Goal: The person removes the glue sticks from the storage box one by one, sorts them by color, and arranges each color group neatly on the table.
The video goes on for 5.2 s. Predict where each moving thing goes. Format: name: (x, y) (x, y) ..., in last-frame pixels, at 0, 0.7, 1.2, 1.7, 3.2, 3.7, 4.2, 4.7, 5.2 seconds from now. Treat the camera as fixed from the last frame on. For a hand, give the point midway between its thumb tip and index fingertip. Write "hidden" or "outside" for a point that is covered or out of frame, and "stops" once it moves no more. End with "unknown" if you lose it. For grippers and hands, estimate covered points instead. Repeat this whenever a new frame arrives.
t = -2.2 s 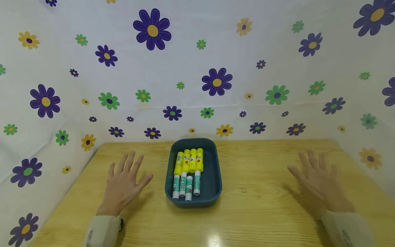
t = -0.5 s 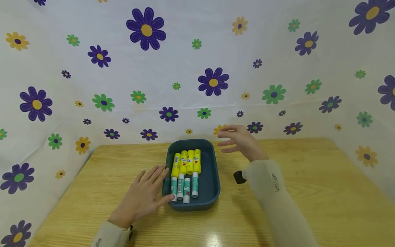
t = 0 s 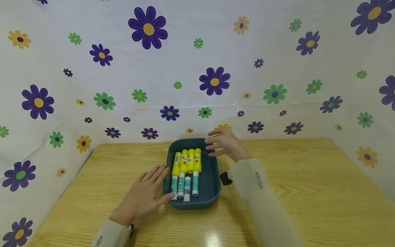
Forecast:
yellow glue stick: (198, 160) (198, 160) (198, 160) (198, 161) (210, 142) (220, 143) (227, 148) (232, 153) (237, 157)
right hand: (207, 137) (199, 142) (197, 147) (197, 151) (210, 136) (219, 137) (227, 141) (233, 147) (236, 151)

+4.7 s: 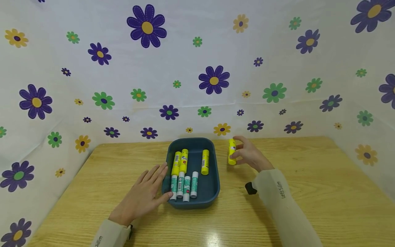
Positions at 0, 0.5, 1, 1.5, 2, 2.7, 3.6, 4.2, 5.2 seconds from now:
yellow glue stick: (232, 152) (237, 156) (236, 158) (237, 160) (236, 160) (216, 158) stops
right hand: (232, 146) (236, 151) (235, 152) (234, 154) (233, 155) (233, 146) (208, 138) (204, 140) (196, 148)

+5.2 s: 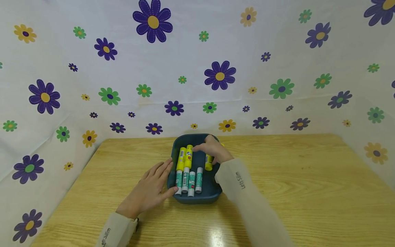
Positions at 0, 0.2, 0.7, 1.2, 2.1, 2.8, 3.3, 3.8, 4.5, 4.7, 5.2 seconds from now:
yellow glue stick: (209, 161) (206, 160) (199, 157) (196, 157) (191, 155) (196, 142) (208, 139) (219, 139) (235, 142) (237, 145) (237, 153)
right hand: (201, 144) (200, 147) (200, 150) (197, 150) (191, 148) (197, 136) (208, 133) (220, 133) (236, 135) (238, 138) (237, 145)

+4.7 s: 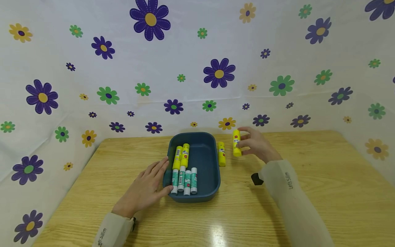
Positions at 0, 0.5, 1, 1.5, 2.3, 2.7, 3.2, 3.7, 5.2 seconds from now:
yellow glue stick: (237, 143) (237, 151) (236, 153) (233, 153) stops
right hand: (238, 136) (237, 143) (236, 145) (232, 145) (231, 145) (235, 140) (231, 128) (214, 128) (191, 139)

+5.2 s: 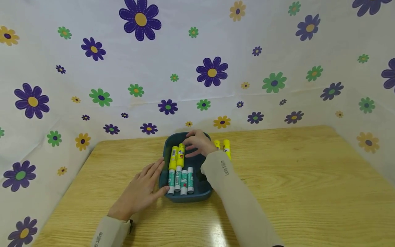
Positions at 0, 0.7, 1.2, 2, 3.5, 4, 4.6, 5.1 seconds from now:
yellow glue stick: (181, 155) (181, 155) (180, 155) (179, 154) (202, 137) (216, 136) (230, 138) (237, 142)
right hand: (186, 138) (186, 143) (183, 146) (181, 146) (204, 129) (218, 129) (231, 131) (238, 135)

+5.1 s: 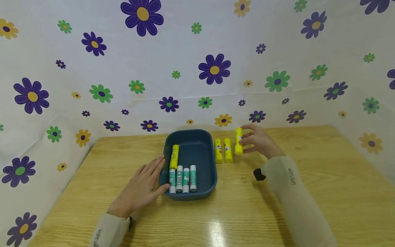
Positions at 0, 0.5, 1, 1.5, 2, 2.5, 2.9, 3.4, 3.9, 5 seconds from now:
yellow glue stick: (239, 141) (239, 146) (238, 149) stops
right hand: (240, 134) (240, 139) (239, 142) (237, 143) (236, 143) (238, 139) (239, 132) (217, 125) (201, 128) (184, 140)

